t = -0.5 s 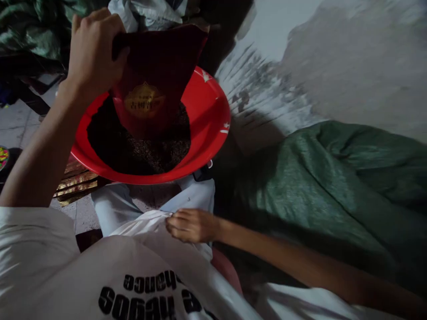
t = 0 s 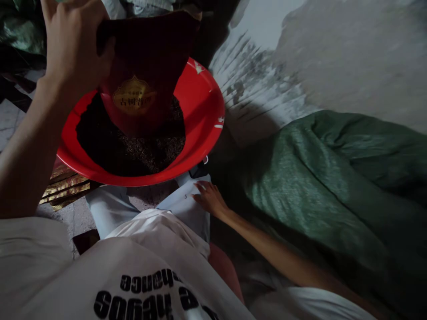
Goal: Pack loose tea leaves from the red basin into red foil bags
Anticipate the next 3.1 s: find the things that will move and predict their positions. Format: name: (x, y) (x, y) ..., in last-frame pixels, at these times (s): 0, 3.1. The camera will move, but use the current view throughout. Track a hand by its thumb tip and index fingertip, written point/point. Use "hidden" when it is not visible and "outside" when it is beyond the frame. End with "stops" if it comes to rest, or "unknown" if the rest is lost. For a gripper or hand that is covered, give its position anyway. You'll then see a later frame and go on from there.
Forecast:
red foil tea bag: (145, 73) (79, 232)
left hand: (99, 46)/(77, 42) (88, 216)/(83, 210)

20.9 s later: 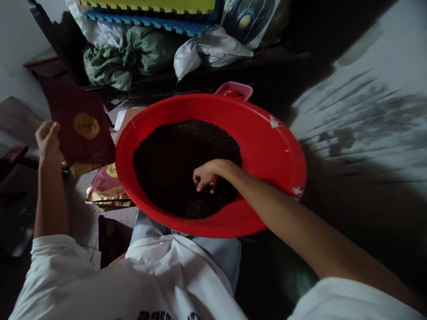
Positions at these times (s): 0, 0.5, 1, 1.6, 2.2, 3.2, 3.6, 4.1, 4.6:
red foil tea bag: (80, 124) (146, 105) (180, 163) (166, 158) (171, 148) (201, 126) (203, 102) (199, 127) (190, 130)
left hand: (64, 121)/(59, 128) (135, 65)/(136, 64) (219, 171)/(211, 154) (193, 160)/(197, 159) (195, 144)/(198, 142) (193, 118)/(204, 107) (192, 117)/(203, 108) (199, 134)/(212, 129) (201, 144)/(210, 142)
right hand: (196, 197)/(201, 190) (207, 166)/(210, 166) unknown

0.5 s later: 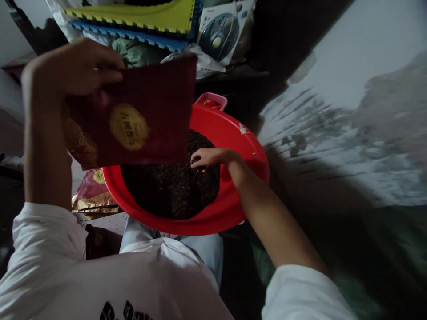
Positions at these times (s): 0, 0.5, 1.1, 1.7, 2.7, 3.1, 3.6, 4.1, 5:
red foil tea bag: (130, 116) (165, 168) (152, 164) (157, 153) (180, 134) (181, 114) (180, 135) (172, 137) (173, 130)
left hand: (119, 80)/(121, 78) (199, 174)/(192, 159) (177, 165)/(181, 164) (178, 150)/(180, 148) (174, 127)/(183, 118) (173, 126)/(182, 118) (181, 141)/(192, 137) (183, 150)/(191, 148) (183, 147)/(190, 133)

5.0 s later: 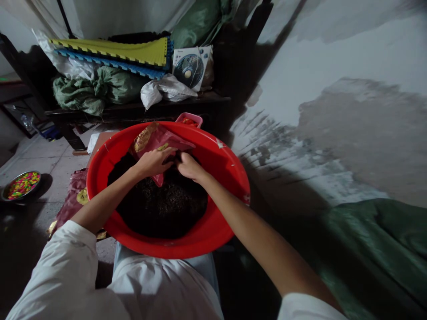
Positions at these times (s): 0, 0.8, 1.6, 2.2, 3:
red foil tea bag: (160, 148) (165, 132) (172, 157) (165, 163) (157, 159)
left hand: (171, 163)/(176, 149) (147, 132)/(150, 123) (159, 150)/(171, 143) (160, 165)/(171, 160) (159, 166)/(166, 161)
right hand: (172, 159)/(167, 155) (192, 143)/(187, 135) (158, 217)/(148, 195) (168, 236)/(154, 217) (165, 172)/(159, 168)

